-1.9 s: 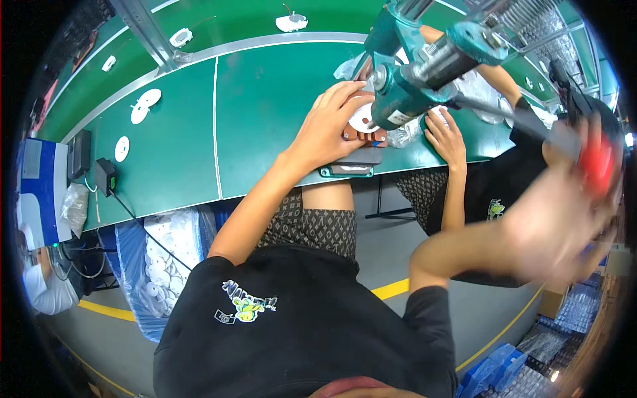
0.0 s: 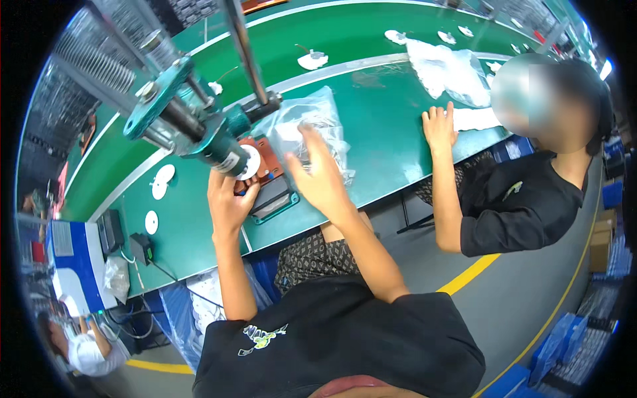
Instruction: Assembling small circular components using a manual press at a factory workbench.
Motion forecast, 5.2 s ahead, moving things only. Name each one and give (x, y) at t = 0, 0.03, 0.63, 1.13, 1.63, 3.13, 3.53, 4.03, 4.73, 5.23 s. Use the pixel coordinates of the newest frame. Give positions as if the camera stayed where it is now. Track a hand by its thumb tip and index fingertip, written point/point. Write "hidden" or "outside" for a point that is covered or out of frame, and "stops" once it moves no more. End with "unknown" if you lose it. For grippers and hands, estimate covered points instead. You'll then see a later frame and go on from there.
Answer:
white plastic disc: (247, 161) (247, 161) (247, 161) (265, 225) (319, 210) (345, 79) stops
white plastic disc: (151, 222) (151, 222) (151, 222) (151, 222) (151, 222) (191, 222) (221, 221) (268, 244) (264, 239) (255, 228)
small metal pin: hidden hidden hidden hidden hidden hidden (335, 184) (293, 222) (272, 232) hidden
left hand: (251, 183)/(240, 159) (253, 183)/(241, 159) (252, 181)/(238, 152) (282, 231)/(256, 210) (302, 208)/(315, 200) (177, 216)/(176, 209) (219, 214)/(196, 206) (285, 254)/(266, 229) (281, 254)/(270, 223) (267, 242)/(265, 228)
right hand: (293, 153)/(300, 130) (295, 154)/(302, 130) (266, 185)/(267, 147) (278, 243)/(274, 202) (319, 232)/(331, 189) (303, 166)/(303, 159) (342, 175)/(333, 169) (298, 224)/(299, 215) (280, 234)/(277, 222) (315, 214)/(309, 205)

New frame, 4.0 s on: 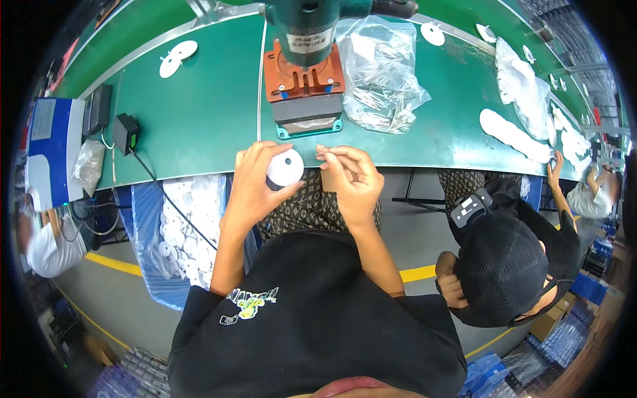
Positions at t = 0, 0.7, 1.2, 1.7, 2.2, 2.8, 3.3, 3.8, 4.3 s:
white plastic disc: (285, 168) (283, 162) (280, 145) (307, 62) (308, 65) (304, 64) (321, 160) (433, 38) (434, 38)
white plastic disc: (170, 67) (170, 67) (170, 67) (170, 67) (170, 67) (170, 67) (170, 67) (170, 67) (184, 65)
small metal pin: (322, 152) (293, 155) hidden hidden hidden hidden hidden hidden hidden
left hand: (294, 185)/(284, 148) (291, 183)/(293, 143) (282, 165)/(288, 147) (311, 97)/(299, 61) (322, 91)/(304, 46) (303, 86)/(296, 58) (272, 170)/(287, 149) (185, 72)/(163, 67) (180, 74)/(179, 67)
right hand: (329, 157)/(333, 148) (301, 160)/(305, 146) (349, 153)/(346, 140) (354, 146)/(354, 137) unknown

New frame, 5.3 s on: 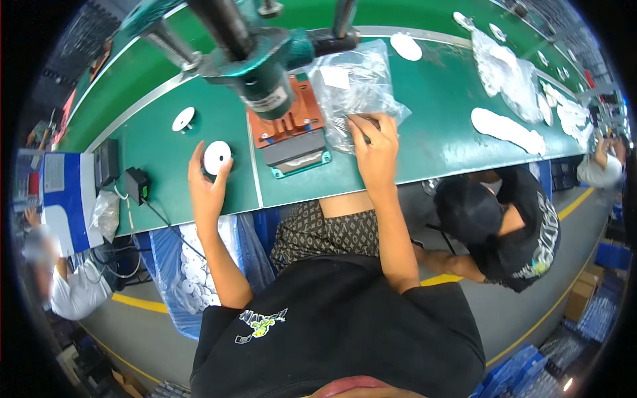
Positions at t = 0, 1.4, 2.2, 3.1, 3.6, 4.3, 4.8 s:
metal press lever with red knob: (344, 15) hidden hidden outside stops
white plastic disc: (217, 157) (264, 180) (284, 109) (274, 191) (423, 66) (411, 52) (411, 52)
white plastic disc: (183, 119) (183, 119) (183, 119) (183, 119) (183, 119) (247, 151) (265, 170)
left hand: (223, 159)/(207, 145) (275, 194)/(252, 153) (296, 133)/(290, 97) (284, 194)/(280, 168) (190, 118)/(183, 108) (245, 161)/(236, 139) (255, 169)/(250, 148)
right hand: (354, 126)/(356, 116) (302, 200)/(307, 172) unknown

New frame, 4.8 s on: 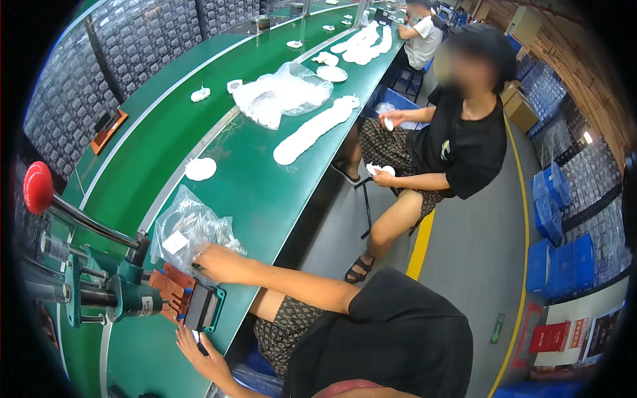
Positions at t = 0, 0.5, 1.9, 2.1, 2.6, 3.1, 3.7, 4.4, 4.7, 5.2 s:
metal press lever with red knob: (85, 220) (85, 220) (85, 220) (85, 220) (85, 220) (95, 257) (122, 313) (98, 296) stops
white plastic disc: (195, 335) (191, 335) (205, 341) (205, 341) (164, 298) (166, 294) (167, 288) (246, 323) (216, 230) (213, 165)
left hand: (199, 337)/(184, 327) (199, 336)/(183, 326) (222, 339)/(203, 333) (221, 341)/(204, 335) (188, 301)/(173, 297) (187, 300)/(158, 284) (184, 296)/(163, 287) (264, 328)/(239, 313) (234, 352)/(223, 340) outside
right hand: (203, 271)/(197, 264) (202, 262)/(201, 257) (219, 333)/(214, 332) (223, 346)/(210, 340) (236, 304)/(226, 298) unknown

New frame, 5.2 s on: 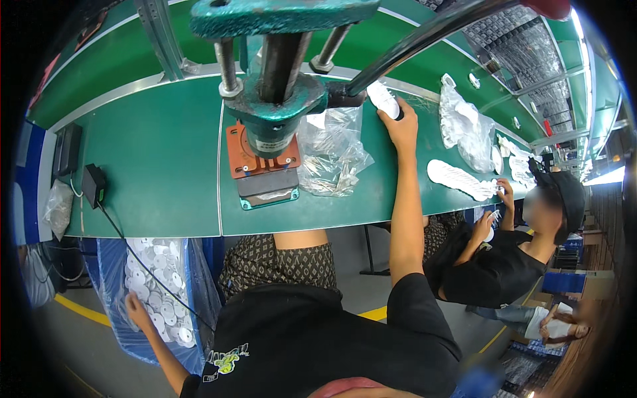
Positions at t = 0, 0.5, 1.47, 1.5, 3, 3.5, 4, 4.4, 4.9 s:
bunch of white plastic discs: hidden hidden (140, 258) (140, 257) (151, 256) (112, 280) (126, 160) (141, 139) (134, 147)
left hand: (135, 294)/(133, 293) (190, 321)/(175, 330) (148, 254)/(133, 256) (149, 254)/(134, 257) (164, 262)/(148, 253) (127, 276)/(109, 281) (135, 155)/(125, 133) (142, 135)/(124, 122) (147, 266)/(135, 274)
right hand: (378, 112)/(400, 98) (369, 174)/(384, 159) (374, 170)/(385, 159) (375, 171)/(386, 160) (374, 176)/(383, 166) (371, 176)/(380, 165) (364, 178)/(372, 168) (359, 176)/(367, 166) (364, 177)/(372, 167)

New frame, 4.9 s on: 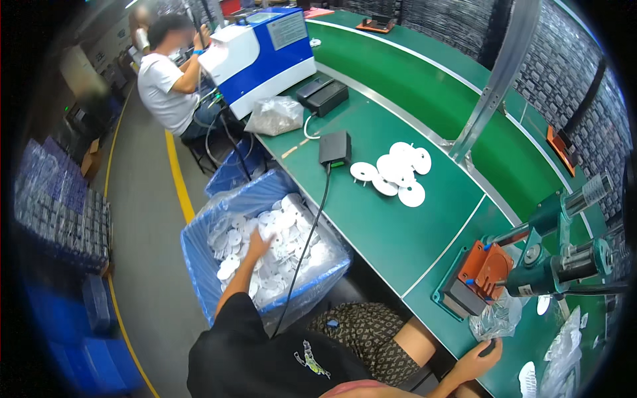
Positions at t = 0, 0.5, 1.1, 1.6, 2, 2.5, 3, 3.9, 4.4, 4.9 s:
bunch of white plastic discs: hidden (283, 228) (282, 226) (287, 221) (279, 225) (257, 228) (377, 185) hidden hidden hidden
left hand: (275, 232)/(258, 222) (295, 238)/(277, 224) (294, 237)/(278, 224) (299, 230)/(283, 218) (286, 231)/(279, 222) (257, 227)/(255, 219) (376, 197)/(390, 174) (366, 253)/(373, 242) (374, 314)/(380, 306) (337, 314)/(345, 306)
right hand: (491, 342)/(499, 340) (487, 347)/(496, 343) (487, 347)/(496, 343) (487, 348)/(495, 343) (488, 347)/(496, 343) (490, 344)/(498, 341) (487, 342)/(492, 339) (477, 335)/(489, 333) stops

